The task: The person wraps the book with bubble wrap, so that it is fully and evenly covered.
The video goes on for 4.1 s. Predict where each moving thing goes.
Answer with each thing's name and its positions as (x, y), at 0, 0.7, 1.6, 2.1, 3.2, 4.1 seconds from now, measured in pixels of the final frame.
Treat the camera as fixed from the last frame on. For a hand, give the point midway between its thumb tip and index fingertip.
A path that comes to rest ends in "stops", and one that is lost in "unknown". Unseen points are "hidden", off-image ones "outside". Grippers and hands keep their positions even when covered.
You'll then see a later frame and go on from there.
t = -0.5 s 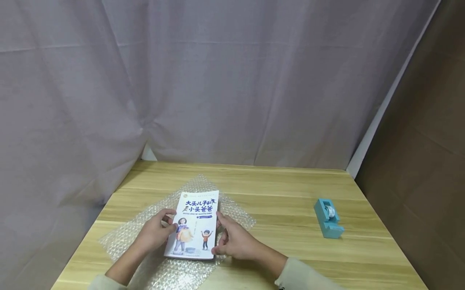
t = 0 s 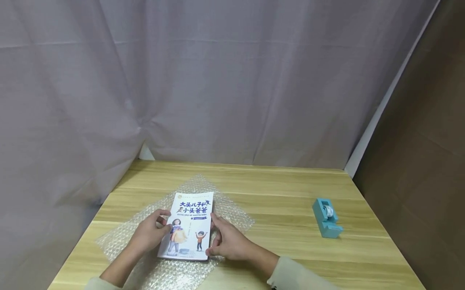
left hand: (180, 219) (178, 221) (180, 221) (179, 221) (183, 211) (184, 188)

